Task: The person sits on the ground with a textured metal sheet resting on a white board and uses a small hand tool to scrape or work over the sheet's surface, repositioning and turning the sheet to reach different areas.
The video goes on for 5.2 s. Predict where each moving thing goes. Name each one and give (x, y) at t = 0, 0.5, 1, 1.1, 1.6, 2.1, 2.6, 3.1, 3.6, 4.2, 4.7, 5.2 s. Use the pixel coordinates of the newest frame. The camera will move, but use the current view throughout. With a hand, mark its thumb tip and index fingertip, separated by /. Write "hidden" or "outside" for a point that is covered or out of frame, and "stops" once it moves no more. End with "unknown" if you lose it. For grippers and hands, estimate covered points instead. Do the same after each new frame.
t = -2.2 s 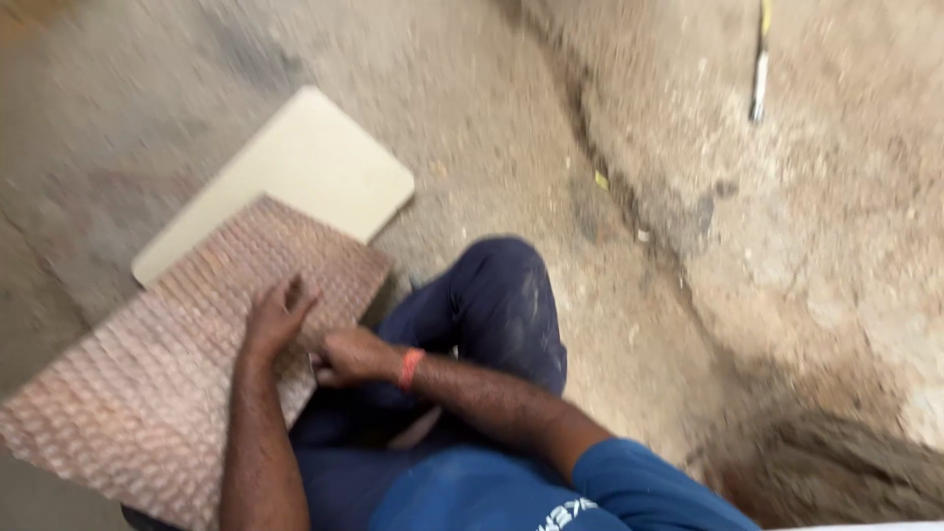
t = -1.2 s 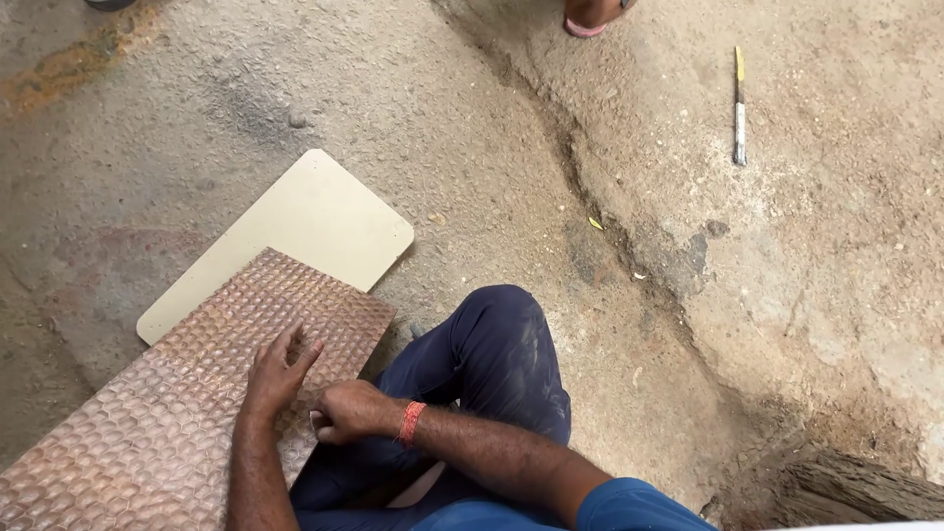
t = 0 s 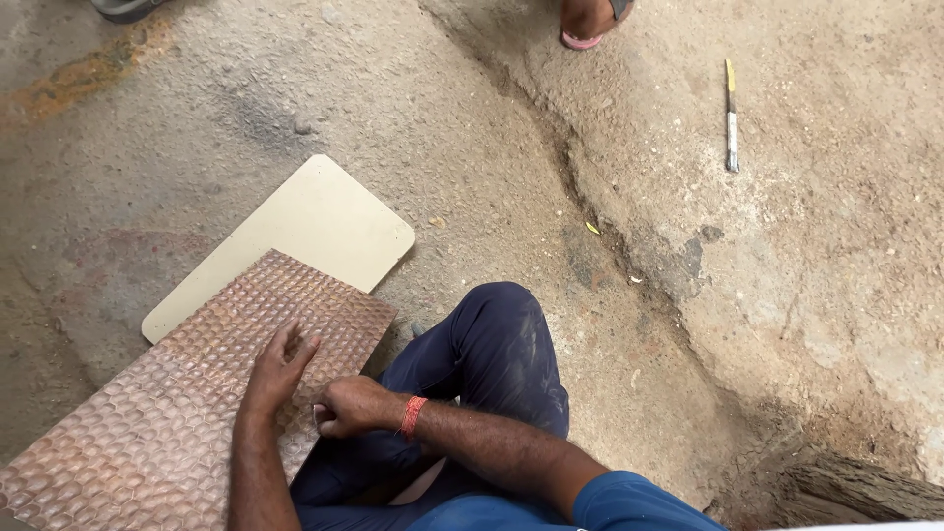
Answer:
brown textured sheet: (209, 398) (217, 397) (213, 399) (211, 399) (199, 400) (164, 432) (143, 443) (151, 434) (160, 432) (156, 446) (186, 407) (197, 392)
small folded brown sanding tool: (320, 412) (331, 400) (330, 395) (335, 396) (334, 391) (324, 397) (323, 400) (320, 390) (324, 391) (386, 210) (435, 159) (179, 32)
right hand: (321, 423)/(329, 417) (332, 413)/(336, 405) (329, 412)/(337, 402) (331, 414)/(338, 401) (332, 411)/(341, 400) (323, 419)/(325, 411) (319, 417)/(322, 408) (319, 403)/(324, 394) (323, 407)/(328, 399) (389, 219)/(376, 221) (419, 158)/(463, 108) (192, 40)/(194, 23)

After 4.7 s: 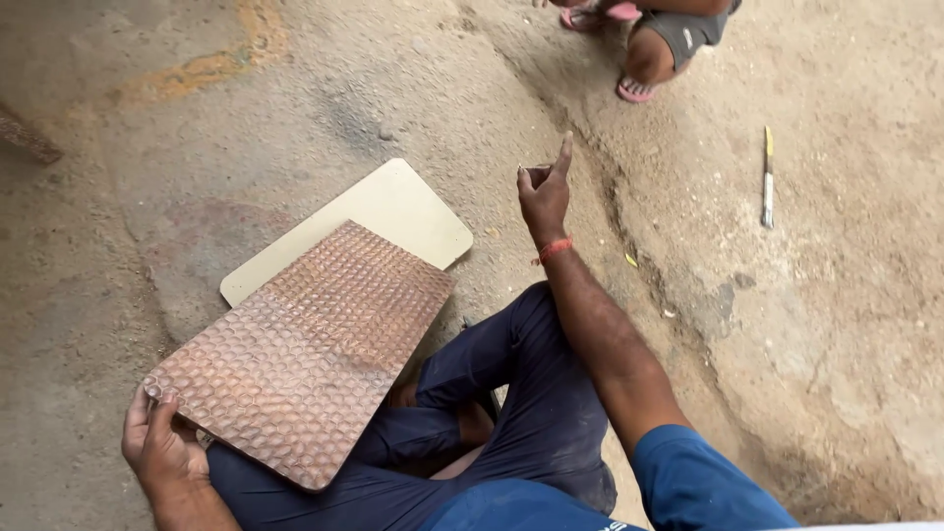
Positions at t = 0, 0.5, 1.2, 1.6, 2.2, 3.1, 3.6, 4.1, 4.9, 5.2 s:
brown textured sheet: (305, 348) (302, 344) (302, 353) (295, 357) (285, 353) (313, 350) (306, 344) (312, 353) (303, 360) (313, 363)
small folded brown sanding tool: (534, 173) (422, 25) (488, 228) (484, 215) (608, 61) (577, 134) (496, 172) (475, 221) (465, 224) (456, 211)
left hand: (167, 399)/(152, 373) (164, 404)/(131, 384) (119, 405)/(89, 385) (107, 412)/(77, 394) (144, 420)/(111, 400) (177, 405)/(144, 382) (164, 405)/(130, 387) (171, 407)/(137, 388) (156, 420)/(126, 401) (174, 414)/(143, 396)
right hand: (519, 171)/(569, 133) (424, 33)/(439, 19) (494, 240)/(492, 236) (488, 235)/(482, 229) (590, 27)/(697, 11) (564, 129)/(628, 105) (488, 175)/(506, 130) (471, 238)/(464, 216) (462, 229)/(462, 220) (460, 223)/(457, 219)

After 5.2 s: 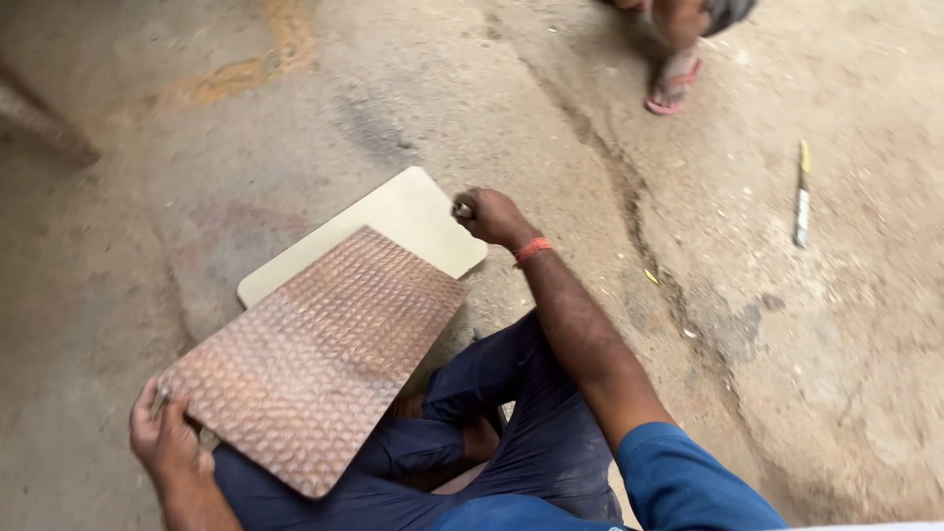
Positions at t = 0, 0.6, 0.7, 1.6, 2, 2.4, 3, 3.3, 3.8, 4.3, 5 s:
brown textured sheet: (319, 354) (309, 350) (310, 351) (306, 356) (306, 354) (307, 356) (302, 357) (304, 357) (306, 357) (317, 356) (442, 307)
small folded brown sanding tool: (463, 209) (484, 176) (507, 154) (591, 148) (659, 145) (649, 146) (652, 144) (632, 131) (516, 132) (427, 267) (423, 286)
left hand: (184, 396)/(157, 377) (176, 393)/(147, 374) (178, 398)/(150, 378) (162, 412)/(133, 389) (157, 417)/(127, 394) (160, 421)/(130, 397) (154, 420)/(125, 398) (159, 416)/(126, 394) (162, 412)/(130, 392) (168, 407)/(137, 391) (431, 266)/(378, 226)
right hand: (467, 222)/(464, 217) (477, 188)/(472, 163) (495, 159)/(519, 122) (566, 156)/(610, 51) (686, 120)/(718, 82) (667, 127)/(713, 80) (657, 117)/(718, 71) (636, 119)/(702, 61) (492, 131)/(520, 82) (426, 275)/(420, 265) (429, 303)/(422, 291)

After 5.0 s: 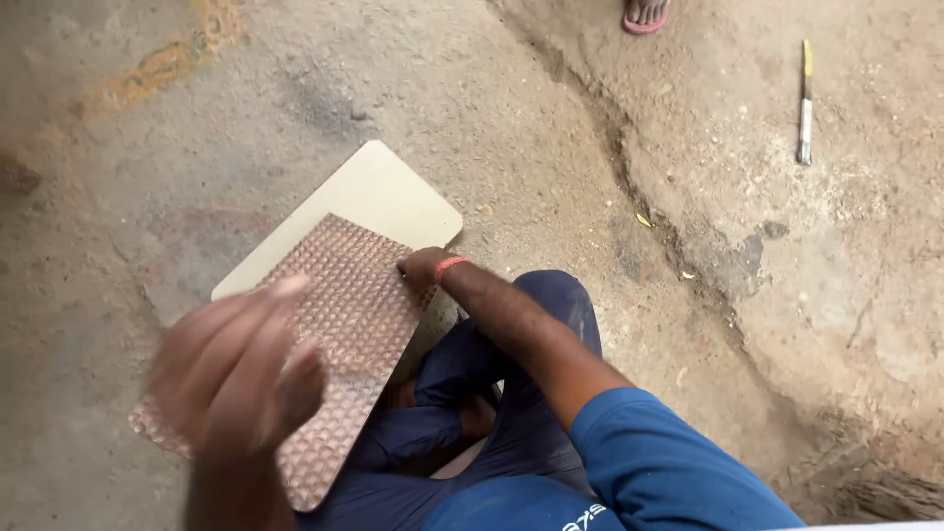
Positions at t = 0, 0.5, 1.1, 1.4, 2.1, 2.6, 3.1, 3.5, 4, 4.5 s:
brown textured sheet: (307, 351) (293, 353) (294, 349) (303, 342) (305, 337) (270, 295) (263, 336) (251, 336) (271, 332) (279, 333)
small folded brown sanding tool: (403, 268) (404, 267) (404, 263) (408, 255) (409, 256) (409, 218) (387, 235) (375, 317) (349, 364) (355, 370)
left hand: (303, 298)/(181, 286) (420, 381)/(407, 340) (426, 393)/(404, 341) (428, 397)/(405, 347) (196, 412)/(119, 434) (219, 422)/(188, 400) (181, 426)/(134, 397) (174, 424)/(126, 391) (190, 397)/(149, 369) (199, 403)/(157, 377)
right hand: (411, 285)/(403, 273) (421, 291)/(414, 283) (416, 280)/(411, 274) (417, 273)/(415, 267) (423, 280)/(415, 261) (418, 237)/(403, 219) (384, 243)/(370, 218) (381, 324)/(382, 301) (357, 366)/(343, 361) (356, 376)/(354, 374)

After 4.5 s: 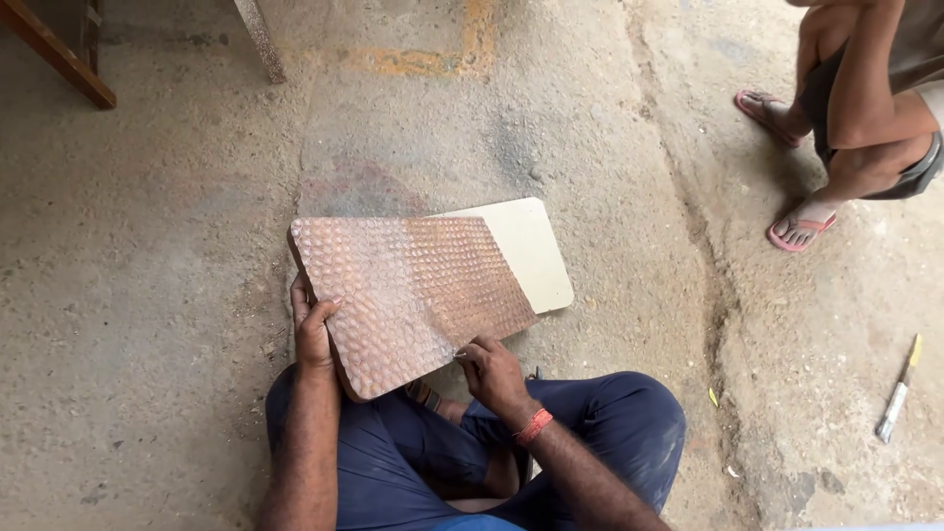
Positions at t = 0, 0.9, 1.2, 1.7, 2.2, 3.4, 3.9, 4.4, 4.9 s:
brown textured sheet: (407, 294) (399, 296) (395, 296) (399, 274) (403, 259) (409, 292) (407, 297) (410, 306) (412, 306)
small folded brown sanding tool: (463, 355) (456, 355) (454, 353) (467, 338) (461, 317) (722, 121) (554, 262) (544, 275) (541, 270)
left hand: (332, 305)/(314, 266) (325, 307)/(307, 270) (323, 305)/(306, 267) (318, 302)/(297, 279) (315, 304)/(294, 265) (327, 312)/(309, 269) (329, 316)/(311, 273) (329, 321)/(312, 281) (330, 322)/(315, 283)
right hand: (461, 361)/(460, 358) (457, 363)/(455, 357) (457, 362)/(456, 357) (468, 358)/(459, 343) (463, 328)/(460, 325) (799, 74)/(833, 74) (555, 276)/(551, 270) (537, 282)/(543, 277) (531, 273)/(533, 258)

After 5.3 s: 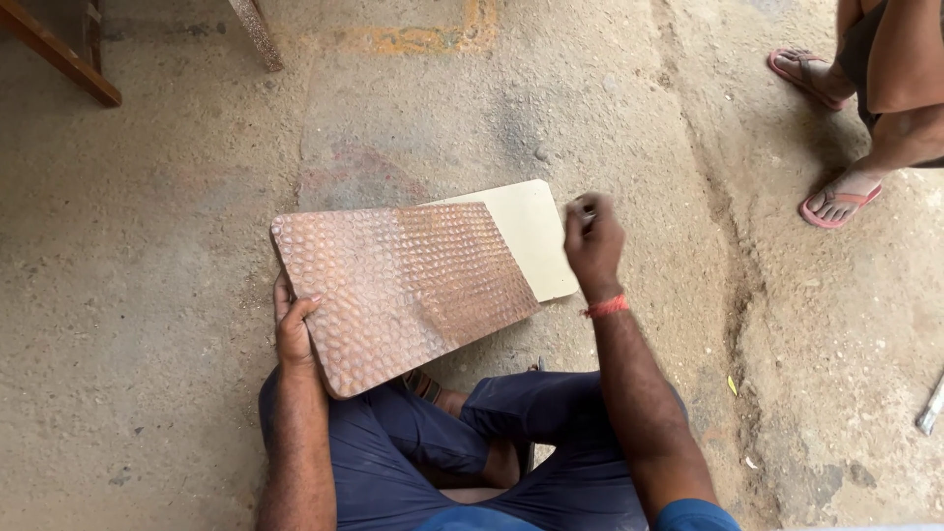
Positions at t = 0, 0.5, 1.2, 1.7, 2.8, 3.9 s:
brown textured sheet: (398, 288) (394, 281) (395, 277) (391, 284) (399, 279) (401, 260)
small folded brown sanding tool: (586, 214) (499, 260) (495, 267) (493, 276) (507, 272) (467, 331)
left hand: (313, 301)/(298, 261) (311, 298)/(296, 257) (307, 296)/(291, 255) (309, 298)/(294, 258) (313, 290)/(304, 262) (322, 280)/(303, 243)
right hand: (574, 203)/(588, 196) (502, 256)/(503, 251) (492, 272)/(496, 270) (486, 279)/(496, 271) (495, 280)/(503, 282) (464, 323)/(464, 321)

